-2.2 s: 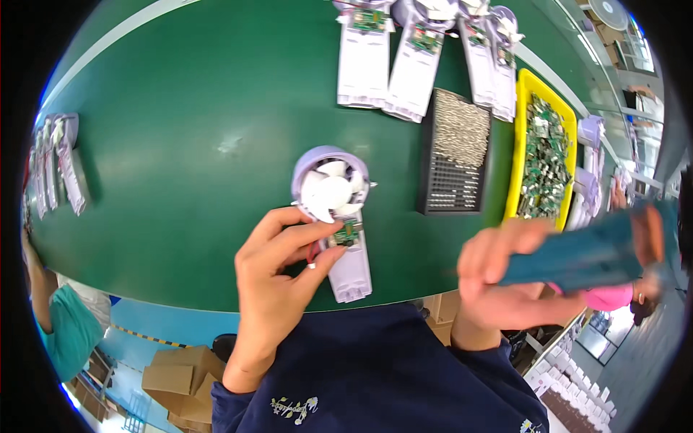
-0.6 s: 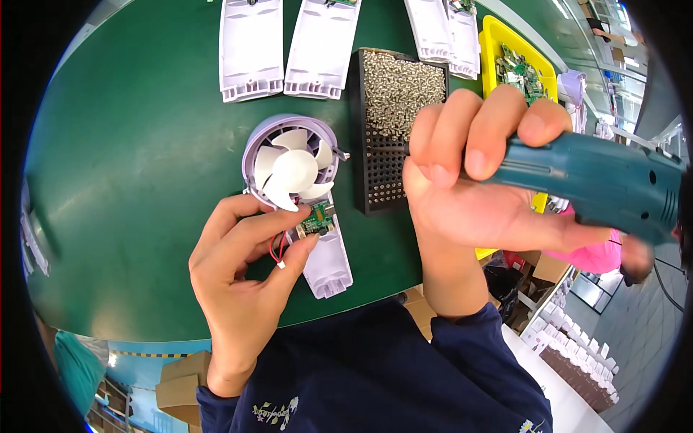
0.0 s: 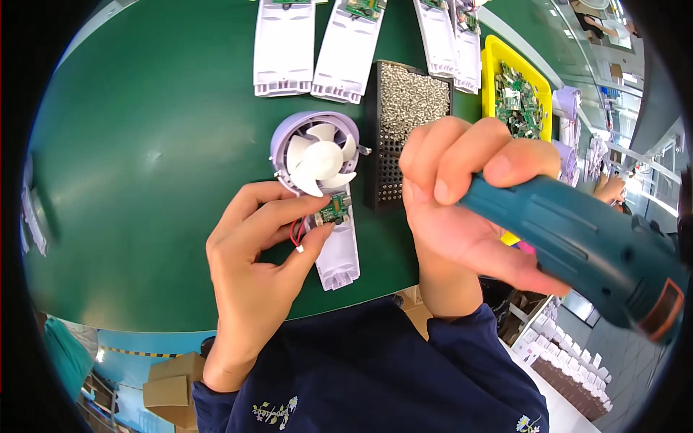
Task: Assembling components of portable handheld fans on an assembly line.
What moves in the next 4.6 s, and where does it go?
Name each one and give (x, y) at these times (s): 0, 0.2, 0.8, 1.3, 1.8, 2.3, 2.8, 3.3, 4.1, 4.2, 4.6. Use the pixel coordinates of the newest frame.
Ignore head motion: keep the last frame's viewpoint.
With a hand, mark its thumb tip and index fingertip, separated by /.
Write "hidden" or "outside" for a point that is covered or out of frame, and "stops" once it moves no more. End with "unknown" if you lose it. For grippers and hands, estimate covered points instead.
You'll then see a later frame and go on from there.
teal electric screwdriver: (563, 238) (589, 253) (518, 372) (520, 380) (528, 270) (497, 237) (535, 75) (477, 43) (445, 178) (424, 175) (408, 182)
lilac handheld fan body: (329, 206) (328, 205) (332, 203) (336, 197) (233, 208) (188, 81) outside outside outside stops
small green circuit board: hidden hidden hidden hidden hidden hidden hidden hidden (365, 227) (356, 231) (349, 232)
left hand: (321, 228)/(318, 199) (323, 227)/(320, 197) (323, 230)/(322, 196) (329, 222)/(327, 189) (230, 225)/(220, 191) (182, 97)/(185, 62) (207, 3)/outside (196, 17)/outside (352, 256)/(349, 226) (343, 268)/(338, 237) unknown
right hand: (562, 302)/(522, 168) (578, 327)/(564, 197) (499, 408)/(461, 334) (458, 377)/(459, 323) (526, 300)/(474, 268) (500, 261)/(451, 243) (520, 106)/(525, 101) (472, 83)/(490, 79) (384, 231)/(403, 207) (364, 233)/(381, 208) (360, 233)/(367, 222)

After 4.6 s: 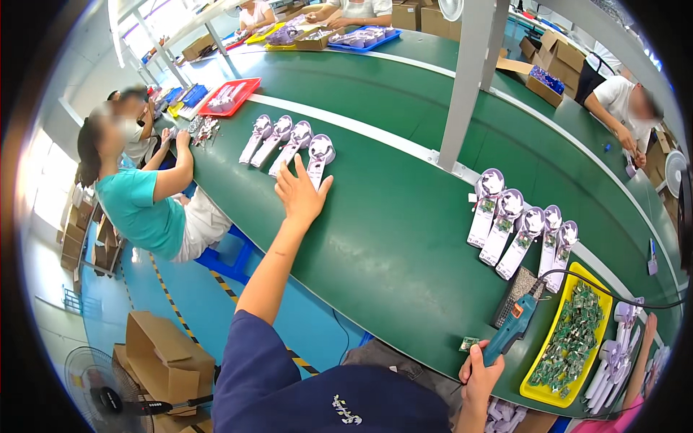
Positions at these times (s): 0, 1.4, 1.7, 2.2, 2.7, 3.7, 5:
teal electric screwdriver: (509, 329) (506, 333) (514, 336) (497, 338) (503, 336) (476, 323) (473, 322)
lilac handheld fan body: (317, 162) (364, 231) (380, 246) (380, 246) (380, 246) hidden (448, 310)
lilac handheld fan body: (291, 147) (349, 207) (374, 216) stops
lilac handheld fan body: (272, 141) (333, 183) (344, 200) stops
lilac handheld fan body: (256, 139) (256, 139) (256, 139) (252, 150) (301, 184) hidden hidden
small green circuit board: (469, 344) (465, 350) (473, 350) (459, 349) (465, 348) (452, 334) (450, 337)
left hand: (325, 177)/(294, 154) (364, 226)/(337, 193) (362, 222)/(332, 184) (252, 162)/(242, 154) (298, 205)/(286, 192) (370, 239)/(370, 223) (412, 312)/(425, 294)
right hand: (475, 345)/(479, 345) (470, 351)/(478, 347) (473, 349)/(478, 349) (464, 351)/(471, 350) (467, 351)/(475, 349) (456, 338)/(462, 329) (453, 342)/(458, 335)

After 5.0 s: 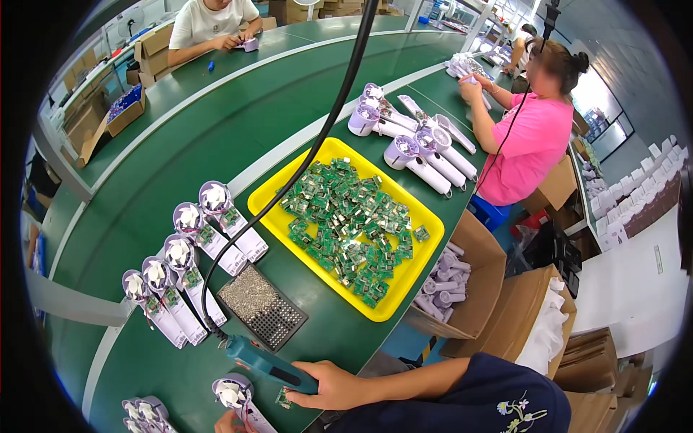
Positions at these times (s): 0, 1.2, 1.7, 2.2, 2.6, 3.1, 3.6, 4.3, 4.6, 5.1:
teal electric screwdriver: (273, 366) (271, 357) (273, 350) (278, 351) (282, 351) (295, 330) (279, 347) (276, 344) stops
lilac handheld fan body: (245, 408) (265, 402) (270, 401) (271, 400) (275, 399) (262, 397) (262, 399) (263, 396) stops
small green circuit board: (284, 397) (283, 391) (283, 387) (286, 387) (290, 389) (299, 381) (288, 389) (285, 392) stops
left hand: (250, 428)/(233, 412) (250, 408)/(246, 405) (253, 401)/(251, 399) (255, 400)/(253, 400) (263, 401)/(260, 401) (268, 394)/(262, 393) (272, 394)/(264, 394) (285, 402)/(271, 395) (291, 404)/(272, 394) (295, 405)/(277, 394)
right hand: (288, 398)/(285, 383) (287, 391)/(278, 370) (286, 388)/(283, 374) (288, 387)/(288, 375) (290, 386)/(290, 376) (300, 375)/(302, 369) (291, 386)/(297, 378) (285, 389)/(293, 374) stops

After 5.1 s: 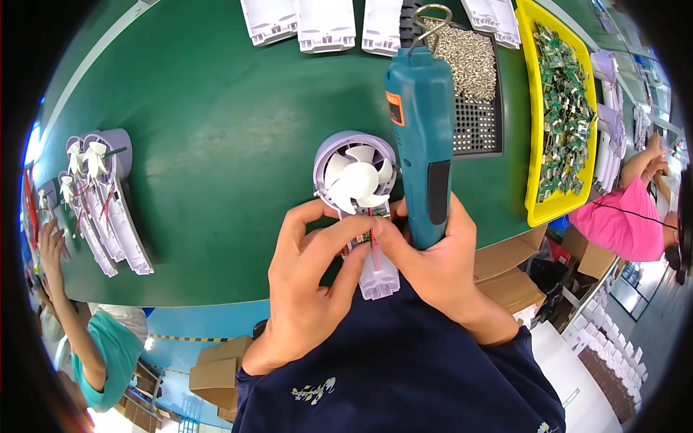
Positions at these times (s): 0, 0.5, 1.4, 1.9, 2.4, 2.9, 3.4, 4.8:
teal electric screwdriver: (422, 146) (422, 146) (620, 166) (618, 183) (605, 320) (578, 335) (598, 249) (478, 109)
lilac handheld fan body: (366, 216) (365, 213) (378, 183) (380, 182) (382, 181) (387, 182) (383, 171) (341, 170)
small green circuit board: (368, 229) (367, 220) (382, 190) (383, 189) (389, 186) (393, 187) (386, 177) (343, 170)
left hand: (361, 246)/(359, 219) (358, 238)/(354, 216) (375, 212)/(368, 185) (377, 209)/(370, 182) (378, 205)/(374, 177) (381, 205)/(379, 176) (382, 193)/(372, 165) (332, 185)/(311, 152)
right hand: (376, 221)/(398, 204) (394, 221)/(399, 203) (631, 242)/(572, 95) (616, 263)/(561, 113) (585, 370)/(556, 280) (529, 368)/(502, 287) (606, 299)/(572, 244) (487, 178)/(520, 150)

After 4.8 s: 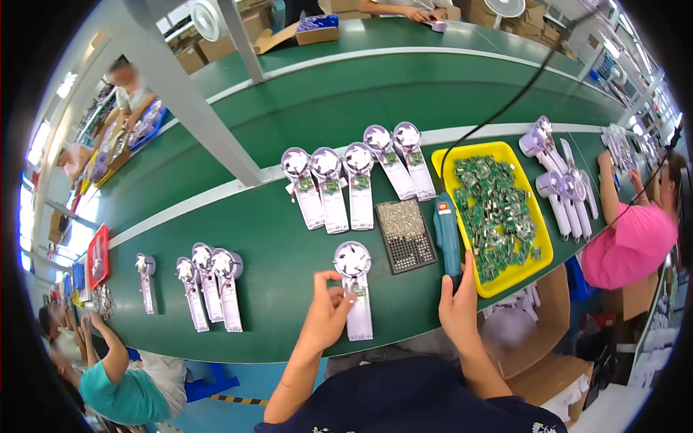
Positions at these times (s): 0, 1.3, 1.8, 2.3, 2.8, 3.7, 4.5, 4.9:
teal electric screwdriver: (447, 238) (462, 271) (456, 259) stops
pair of lilac fan bodies: (402, 160) (402, 160) (402, 160) (404, 167) (402, 175) (371, 85) (346, 54) (346, 56)
lilac handheld fan body: (356, 289) (354, 288) (351, 289) (335, 291) (321, 290) (310, 108) (305, 85) (324, 65)
small green circuit board: (357, 289) (355, 287) (352, 289) (336, 290) (322, 290) (311, 106) (305, 83) hidden
left hand: (352, 297)/(340, 281) (342, 286)/(341, 286) (339, 284)/(337, 283) (321, 283)/(321, 281) (307, 281)/(307, 281) (294, 97)/(292, 98) (296, 75)/(293, 76) (314, 65)/(313, 65)
right hand: (448, 279)/(470, 253) (460, 318)/(474, 296) (457, 300)/(475, 277) (409, 167)/(416, 155) (387, 159)/(395, 153) (377, 70)/(380, 72) (360, 55)/(365, 44) (351, 80)/(357, 74)

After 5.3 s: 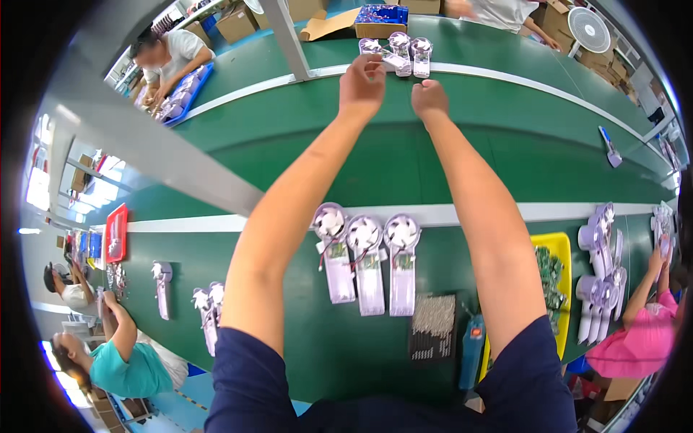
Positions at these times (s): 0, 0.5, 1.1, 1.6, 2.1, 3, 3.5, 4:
lilac handheld fan body: (336, 254) (319, 290) (324, 281) (324, 280) (328, 273) (436, 95) (435, 70) (434, 61)
lilac handheld fan body: (367, 263) (367, 263) (367, 263) (362, 272) (357, 267) (442, 97) (448, 66) (446, 63)
lilac handheld fan body: (402, 263) (395, 269) (390, 263) (382, 268) (377, 267) (449, 95) (463, 70) (460, 68)
left hand: (380, 71)/(379, 65) (336, 268)/(330, 235) (337, 248)/(336, 233) (344, 259)/(344, 254) (344, 256)/(348, 250) (308, 258)/(310, 254) (308, 277)/(310, 274) (420, 410)/(442, 367)
right hand: (413, 86)/(418, 86) (395, 282)/(407, 236) (386, 243)/(386, 238) (359, 267)/(372, 248) (356, 258)/(362, 250) (458, 77)/(459, 81) (453, 60)/(451, 57) (390, 102)/(393, 98)

